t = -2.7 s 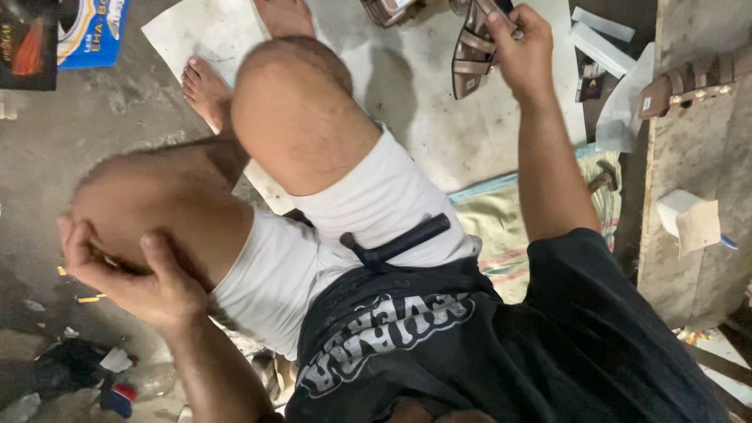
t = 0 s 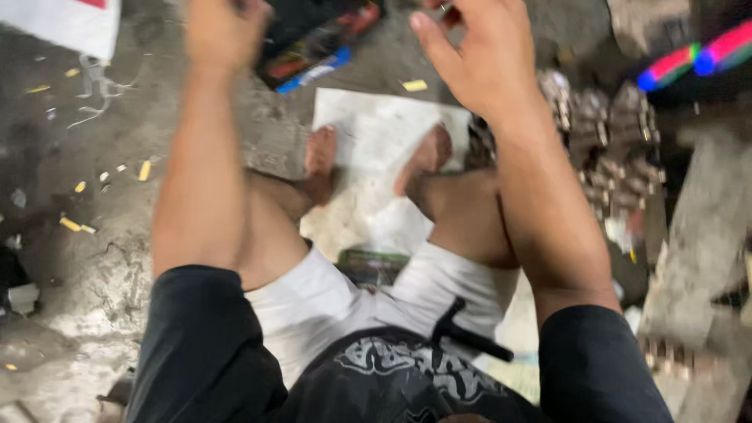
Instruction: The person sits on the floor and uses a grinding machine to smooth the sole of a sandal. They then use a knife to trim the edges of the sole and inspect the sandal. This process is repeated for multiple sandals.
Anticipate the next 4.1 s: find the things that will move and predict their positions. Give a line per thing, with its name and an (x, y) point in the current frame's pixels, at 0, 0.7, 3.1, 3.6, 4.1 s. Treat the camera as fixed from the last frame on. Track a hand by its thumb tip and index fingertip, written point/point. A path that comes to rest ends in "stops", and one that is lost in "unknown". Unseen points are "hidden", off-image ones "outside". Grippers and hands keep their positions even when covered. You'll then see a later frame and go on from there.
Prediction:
black rubber sole: hidden (307, 18) hidden hidden (445, 185)
left hand: (266, 11)/(244, 2) (284, 43)/(266, 4) outside outside (437, 176)/(433, 170)
right hand: (425, 34)/(435, 11) (330, 29)/outside outside (630, 42)/(644, 49) outside

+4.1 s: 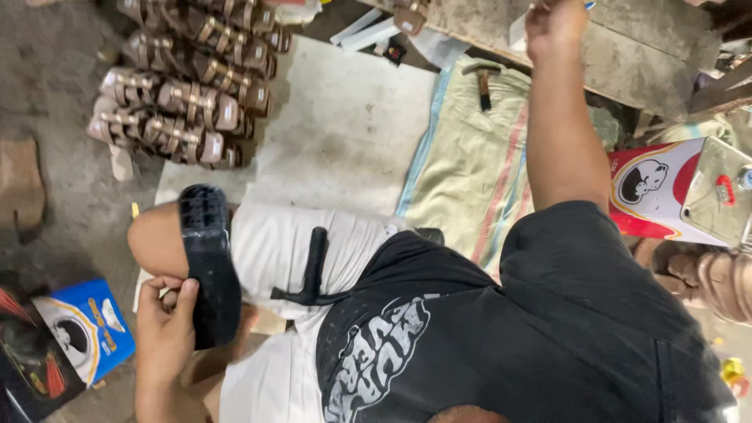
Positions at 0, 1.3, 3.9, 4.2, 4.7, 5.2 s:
black rubber sole: (209, 266) (257, 232) (257, 232) (257, 232) (274, 172) (299, 293)
brown strappy sandal upper with tan insole: hidden outside outside outside outside (191, 405)
left hand: (188, 287)/(183, 287) (160, 358)/(63, 282) outside outside outside (172, 419)/(137, 396)
right hand: outside (52, 240)/outside outside (159, 233)/(155, 227) (222, 159)/(231, 149) (248, 315)/(234, 305)

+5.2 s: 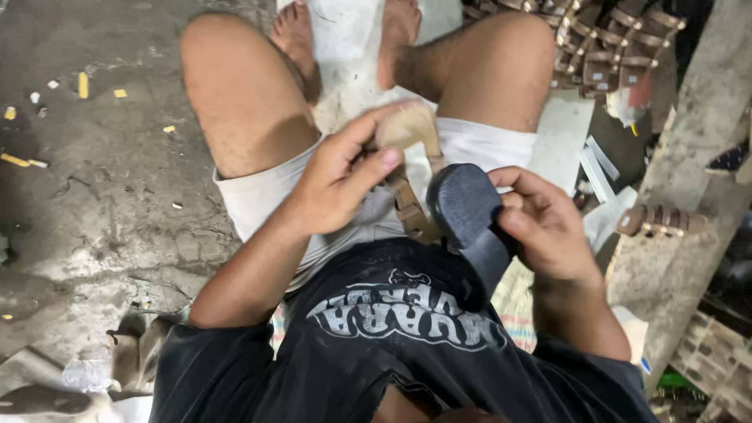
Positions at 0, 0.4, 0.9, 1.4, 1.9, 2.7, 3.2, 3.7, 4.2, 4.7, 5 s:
black rubber sole: (476, 229) (440, 211) (437, 211) (430, 216) (480, 142) (453, 178) (445, 181) (454, 194) (429, 192) (425, 191) (395, 141)
brown strappy sandal upper with tan insole: (411, 170) (403, 180) (399, 194) (393, 170) (465, 108) (435, 132) (429, 138) (430, 165) (428, 144) (425, 147) (397, 172)
left hand: (397, 153)/(412, 102) (384, 170)/(424, 121) (398, 181)/(420, 125) (424, 189)/(423, 134) (388, 214)/(377, 137) (427, 179)/(399, 148) (425, 181)/(410, 169) (443, 196)/(448, 156) (410, 161)/(413, 142) (401, 161)/(401, 142) (308, 92)/(302, 64)
right hand: (507, 214)/(490, 181) (460, 193)/(467, 158) (453, 193)/(460, 158) (443, 199)/(448, 160) (555, 116)/(564, 101) (485, 130)/(506, 118) (477, 133)/(484, 118) (477, 174)/(482, 157) (468, 175)/(481, 152) (457, 157)/(455, 142) (479, 231)/(488, 158)

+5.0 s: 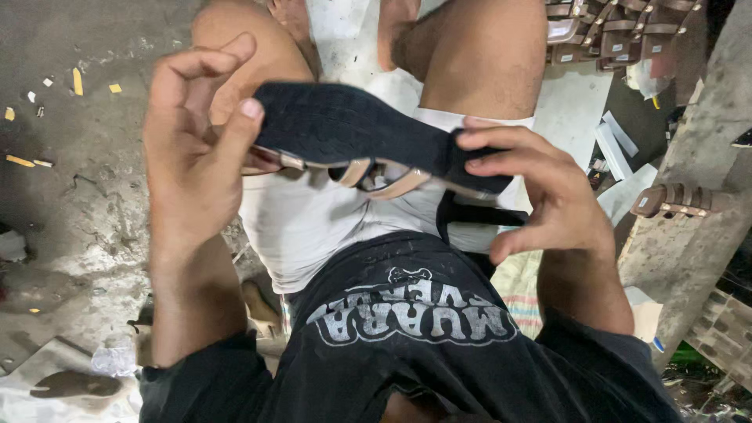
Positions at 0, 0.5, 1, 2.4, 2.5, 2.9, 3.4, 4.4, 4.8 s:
black rubber sole: (376, 133) (345, 127) (398, 133) (470, 212) (444, 205) (418, 185) (419, 172) (405, 124) (400, 108)
brown strappy sandal upper with tan insole: (370, 174) (317, 149) (324, 136) (463, 248) (475, 216) (413, 204) (409, 213) (384, 137) (374, 121)
black T-shaped hand tool: (476, 215) (476, 215) (476, 215) hidden hidden hidden hidden hidden (442, 187)
left hand: (264, 96)/(254, 64) (433, 164)/(442, 135) (441, 167)/(430, 156) (441, 249)/(415, 194) (424, 229)/(388, 187) (427, 216)/(412, 165) (390, 217)/(401, 177) (335, 100)/(366, 94) (395, 168)/(326, 67)
right hand: (464, 231)/(470, 152) (452, 163)/(470, 130) (461, 180)/(466, 146) (457, 268)/(452, 205) (449, 248)/(442, 184) (430, 204)/(437, 175) (424, 208)/(437, 185) (442, 174)/(430, 158) (419, 191)/(433, 153)

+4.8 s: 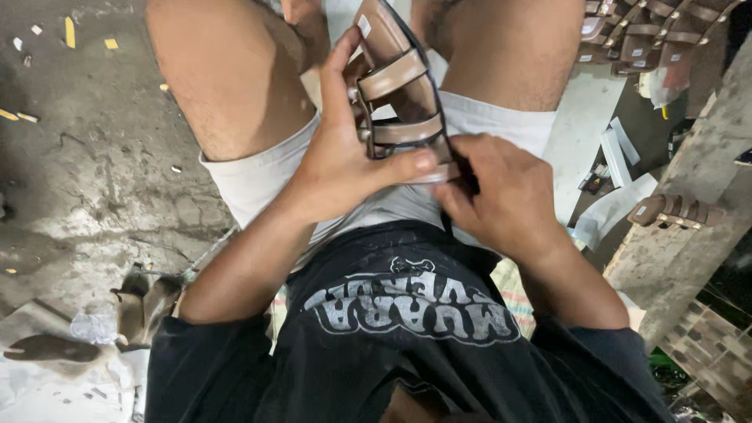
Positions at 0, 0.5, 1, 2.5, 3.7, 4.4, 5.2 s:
black rubber sole: (432, 88) (416, 174) (415, 178) (406, 164) (428, 182) (445, 161) (455, 173)
brown strappy sandal upper with tan insole: (402, 100) (395, 166) (396, 174) (385, 165) (399, 179) (420, 160) (418, 184)
black T-shaped hand tool: (466, 179) (516, 206) (471, 245) (485, 202) (518, 188) (540, 182) (553, 174)
left hand: (421, 154)/(353, 33) (407, 186)/(388, 99) (400, 226)/(390, 108) (401, 210)/(364, 74) (420, 197)/(410, 103) (437, 189)/(441, 120) (449, 176)/(458, 151)
right hand: (440, 180)/(459, 141) (482, 203)/(488, 161) (428, 231)/(429, 220) (432, 215)/(429, 201) (450, 205)/(448, 189) (471, 196)/(468, 180) (486, 194)/(481, 174)

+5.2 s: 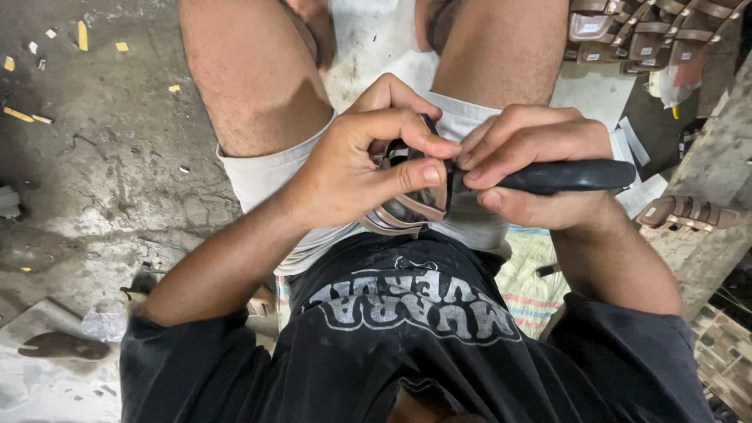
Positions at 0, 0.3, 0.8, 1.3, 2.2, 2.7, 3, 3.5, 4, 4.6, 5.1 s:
black rubber sole: (449, 176) (439, 157) (422, 219) (405, 207) (418, 167) (417, 169) (423, 176) (439, 181) (450, 183) stops
brown strappy sandal upper with tan insole: (411, 188) (409, 152) (404, 210) (391, 211) (400, 166) (404, 179) (407, 184) (418, 184) (431, 187) (430, 193) (428, 197)
black T-shaped hand tool: (550, 176) (547, 220) (489, 237) (484, 242) (477, 263) (495, 240) (500, 248) (510, 231) (521, 217) (519, 233) (527, 224)
left hand: (442, 179)/(451, 154) (431, 211)/(441, 90) (413, 249)/(440, 181) (413, 254)/(439, 222) (419, 211)/(378, 92) (425, 237)/(416, 124) (411, 254)/(423, 155) (425, 242)/(450, 164) (444, 240)/(465, 168) (430, 239)/(426, 109) (430, 212)/(440, 121)
right hand: (480, 198)/(475, 177) (475, 218)/(476, 202) (442, 246)/(442, 239) (441, 253)/(442, 245) (427, 243)/(450, 216) (443, 243)/(441, 231) (454, 258)/(455, 245) (462, 240)/(461, 226) (467, 240)/(465, 228) (473, 248)/(472, 237) (466, 242)/(468, 231)

